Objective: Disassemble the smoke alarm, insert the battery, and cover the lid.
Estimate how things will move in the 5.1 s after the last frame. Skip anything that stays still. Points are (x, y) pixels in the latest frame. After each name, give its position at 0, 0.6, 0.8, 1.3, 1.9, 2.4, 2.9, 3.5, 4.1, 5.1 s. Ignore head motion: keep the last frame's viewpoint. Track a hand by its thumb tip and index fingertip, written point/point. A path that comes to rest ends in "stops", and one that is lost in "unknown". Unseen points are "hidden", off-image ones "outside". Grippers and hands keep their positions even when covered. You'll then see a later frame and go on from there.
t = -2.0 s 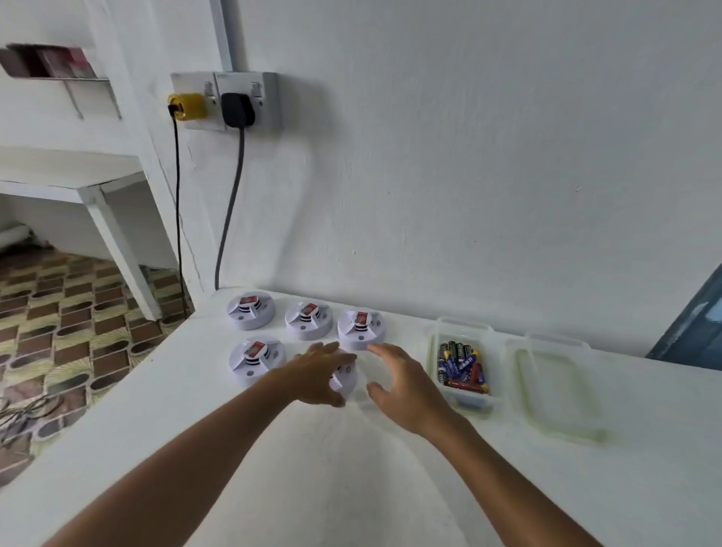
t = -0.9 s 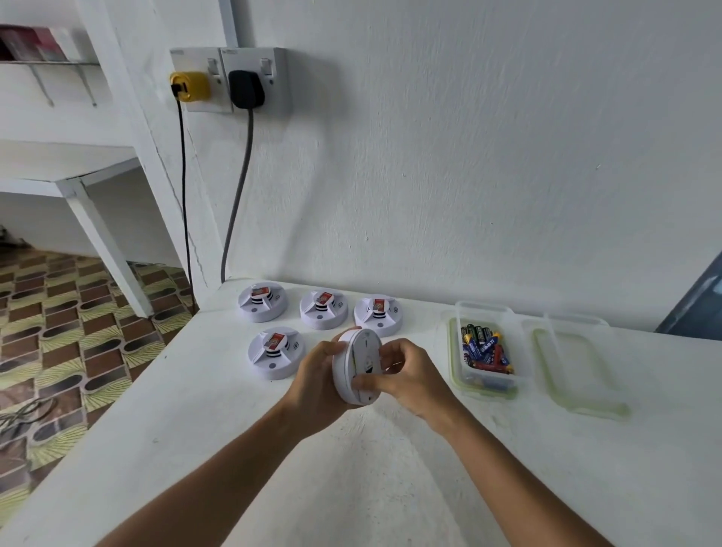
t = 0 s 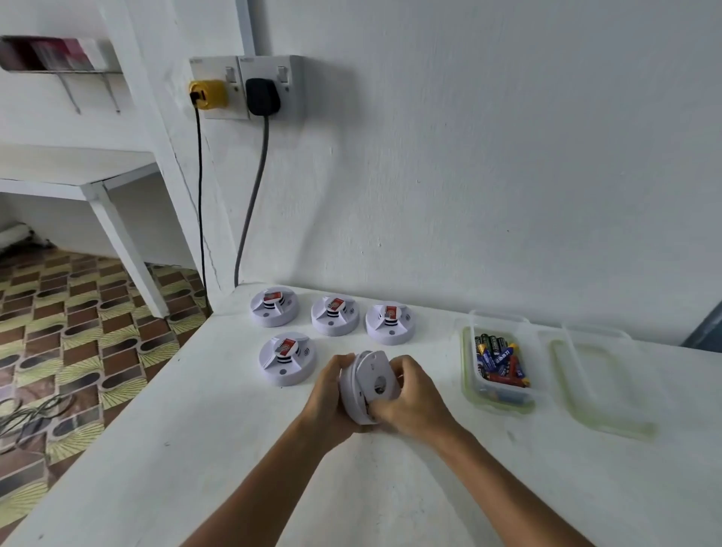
white smoke alarm: (359, 388) (312, 355) (321, 348) (546, 326) (667, 320) (592, 314) (582, 318) (575, 314) (534, 312) (463, 305)
white smoke alarm lid: (378, 381) (362, 377) stops
black battery: hidden (326, 371) (335, 363) (565, 341) (646, 339) (581, 360) stops
black battery: hidden (323, 361) (332, 353) (575, 332) hidden hidden (606, 323) (638, 312) (597, 357) (594, 354)
red battery: hidden hidden hidden hidden hidden hidden hidden hidden (545, 361) (527, 306)
left hand: (357, 359)/(381, 368) (296, 333)/(319, 333) (303, 325)/(328, 321) (524, 304)/(562, 308) (682, 308)/(662, 286) (601, 293)/(587, 285) (573, 297)/(596, 304) (564, 290)/(577, 296) (515, 292)/(539, 292) (442, 285)/(465, 283)
right hand: (371, 406)/(384, 379) (372, 372)/(375, 378) (363, 357)/(360, 351) (558, 346)/(556, 339) (646, 336)/(646, 332) (584, 347)/(585, 347) (595, 335)/(589, 319) (627, 310)/(619, 312) (600, 334)/(588, 334) (521, 304)/(518, 295)

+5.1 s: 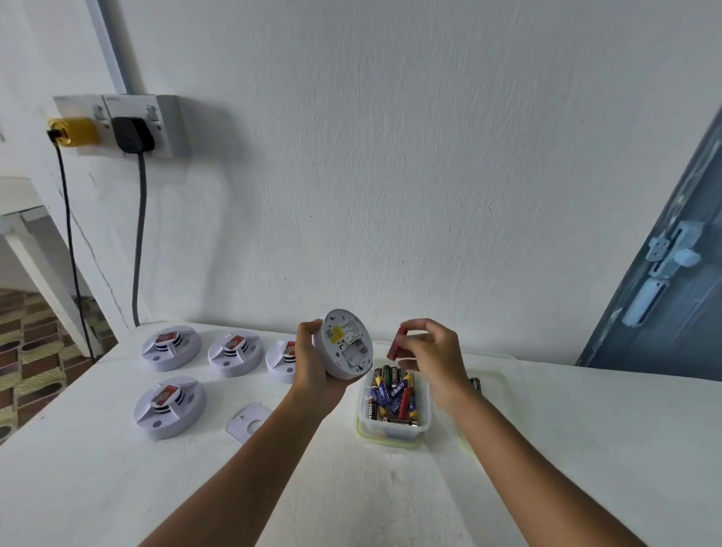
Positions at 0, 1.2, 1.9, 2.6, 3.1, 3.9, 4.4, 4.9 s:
white smoke alarm: (344, 344) (342, 359) (331, 354) (328, 352) (335, 346) (343, 334) (338, 336) (328, 344)
red battery: (397, 344) (354, 370) (343, 365) (340, 363) (343, 367) (344, 355) (339, 361) (324, 371)
red battery: (405, 403) (405, 403) (388, 411) (363, 361) (334, 354) (329, 343) (321, 348) (312, 358)
left hand: (322, 325)/(348, 321) (321, 340)/(348, 332) (309, 335)/(334, 327) (306, 332)/(335, 325) (316, 325)/(347, 327) (317, 308)/(361, 309) (308, 304)/(356, 307) (300, 311)/(345, 318)
right hand: (400, 340)/(397, 331) (413, 390)/(405, 391) (409, 384)/(401, 392) (372, 359)/(360, 344) (344, 351)/(346, 353) (346, 332)/(354, 299) (347, 331)/(345, 304) (338, 367)/(341, 311)

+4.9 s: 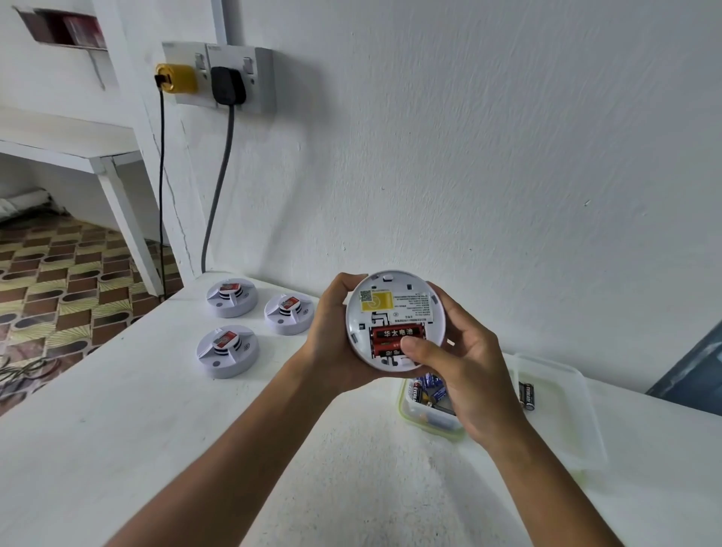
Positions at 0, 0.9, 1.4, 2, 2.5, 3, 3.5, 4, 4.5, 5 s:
white smoke alarm: (395, 321) (242, 412) (227, 436) (227, 429) (231, 428) (229, 427) (234, 436) stops
white smoke alarm lid: (301, 378) (300, 382) (258, 399) (225, 426) (233, 424) (231, 423) (236, 433) stops
red battery: (394, 347) (259, 421) (244, 445) hidden hidden hidden hidden hidden hidden hidden
red battery: (397, 332) (254, 413) (239, 436) hidden hidden hidden hidden hidden hidden hidden
left hand: (368, 283)/(417, 298) (219, 383)/(252, 380) (202, 414)/(253, 399) (210, 404)/(255, 391) (213, 407)/(258, 396) (213, 411)/(255, 397) (216, 414)/(258, 403) (215, 411)/(258, 400) (212, 416)/(257, 404) (213, 423)/(257, 406)
right hand: (402, 346)/(414, 290) (296, 393)/(309, 360) (253, 406)/(277, 357) (223, 439)/(231, 418) (215, 428)/(246, 412) (212, 429)/(248, 400) (234, 450)/(246, 398) (230, 450)/(240, 392) (217, 448)/(238, 398) (215, 435)/(247, 405)

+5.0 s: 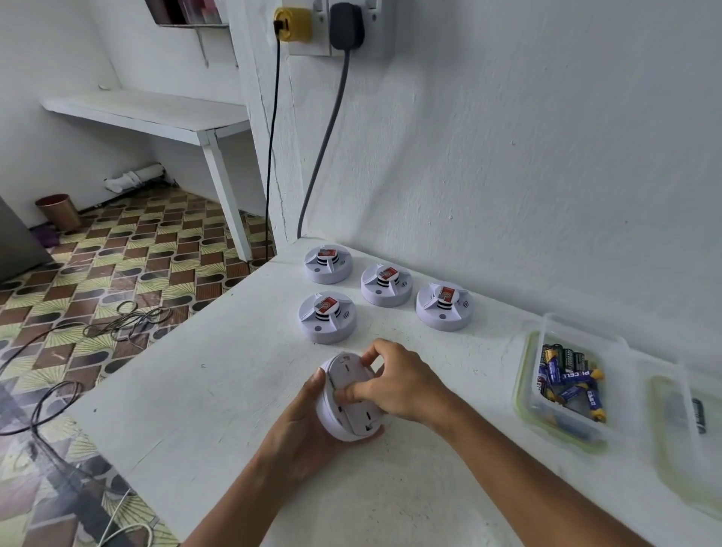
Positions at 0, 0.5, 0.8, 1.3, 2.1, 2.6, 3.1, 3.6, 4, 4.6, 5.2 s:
white smoke alarm: (349, 397) (355, 379) (365, 387) (429, 357) (414, 364) stops
white smoke alarm lid: (355, 394) (361, 375) (376, 386) hidden hidden hidden hidden hidden hidden hidden hidden
left hand: (339, 381)/(368, 370) (351, 358)/(378, 355) (374, 353)/(382, 356) (401, 319)/(403, 303) (380, 358)/(393, 337) stops
right hand: (333, 393)/(360, 367) (344, 370)/(363, 348) (368, 358)/(370, 354) (456, 339)/(435, 327) (401, 393)/(435, 351) (403, 392)/(436, 349) (403, 391)/(438, 348) (447, 353)/(428, 344) (475, 362)/(434, 343) stops

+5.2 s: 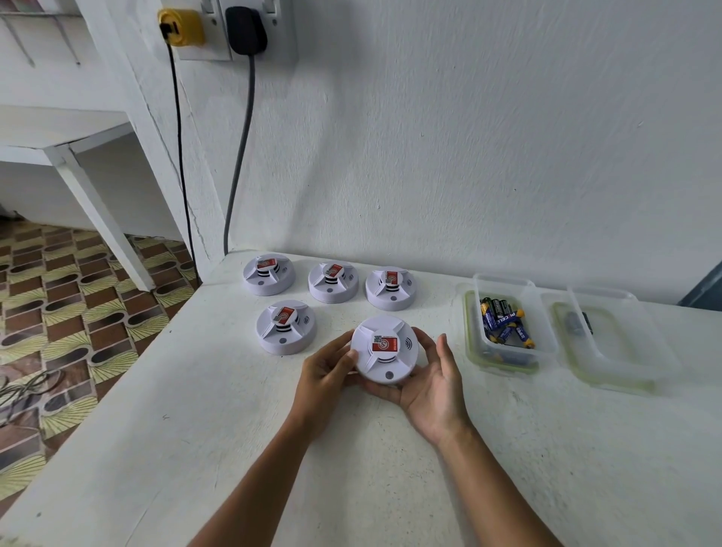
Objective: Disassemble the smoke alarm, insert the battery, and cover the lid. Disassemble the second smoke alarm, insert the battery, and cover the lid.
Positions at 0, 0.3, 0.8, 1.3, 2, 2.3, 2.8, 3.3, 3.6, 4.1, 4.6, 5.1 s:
white smoke alarm: (385, 348) (384, 348) (374, 351) (372, 353) (377, 352) (385, 354) (390, 348) (375, 336) (370, 344) (367, 339) (362, 337) (335, 345)
white smoke alarm: (287, 326) (287, 326) (287, 326) (287, 326) (287, 326) (287, 326) (287, 326) (290, 329) (293, 330) (292, 324) (284, 316) (254, 322)
left hand: (353, 353)/(359, 331) (352, 353)/(359, 330) (342, 351)/(352, 331) (347, 354)/(356, 335) (350, 351)/(358, 333) (355, 354)/(362, 336) (354, 351)/(366, 332) (318, 308)/(316, 285) (311, 339)/(304, 299) (311, 344)/(302, 300) (306, 328)/(294, 295) (245, 301)/(285, 304)
right hand: (435, 334)/(399, 328) (435, 333)/(399, 327) (424, 333)/(388, 328) (432, 331)/(395, 328) (426, 331)/(392, 328) (434, 331)/(400, 329) (383, 354)/(401, 329) (340, 352)/(381, 314) (337, 356)/(377, 322) (331, 353)/(378, 315) (334, 336)/(369, 308) (255, 343)/(286, 312)

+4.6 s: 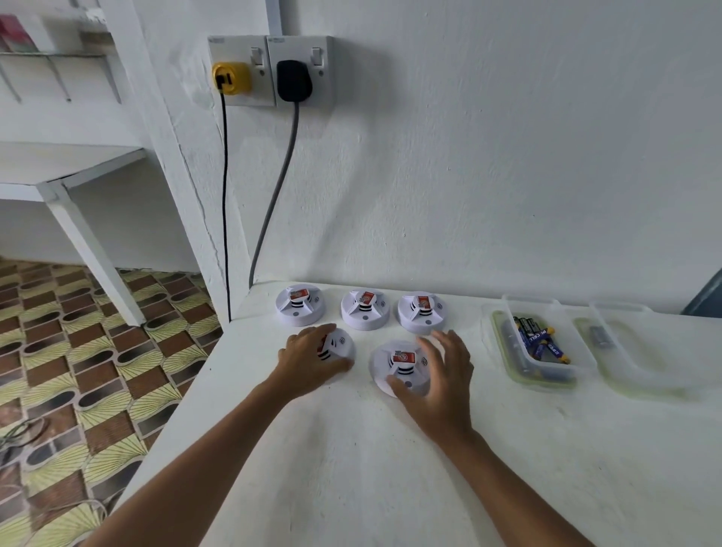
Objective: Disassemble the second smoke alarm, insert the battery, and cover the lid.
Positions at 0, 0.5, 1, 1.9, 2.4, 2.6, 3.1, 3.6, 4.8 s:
white smoke alarm: (402, 367) (368, 376) stops
white smoke alarm: (333, 351) (316, 360) (305, 371) (344, 319) (635, 306) (695, 302) (717, 297) (671, 302) (639, 303)
white smoke alarm lid: hidden (329, 354) (321, 361) (237, 386) stops
blue and yellow battery: hidden hidden hidden (352, 337) (614, 326) (644, 325) (650, 318) (631, 342) hidden
blue and yellow battery: hidden hidden hidden (348, 327) (614, 317) (663, 316) hidden hidden (648, 312)
left hand: (355, 362)/(335, 328) (301, 338)/(338, 339) (294, 348)/(324, 354) (316, 304)/(345, 297) (591, 283)/(615, 289) (673, 276)/(645, 287) (704, 291)/(666, 282) (646, 288)/(638, 288) (595, 282)/(619, 289)
right hand: (390, 368)/(418, 337) (316, 381)/(338, 347) (304, 397)/(325, 354) (368, 339)/(369, 327) (617, 328)/(618, 322) (654, 322)/(659, 320) (663, 318)/(660, 312) (638, 325)/(645, 322) (668, 318)/(639, 307)

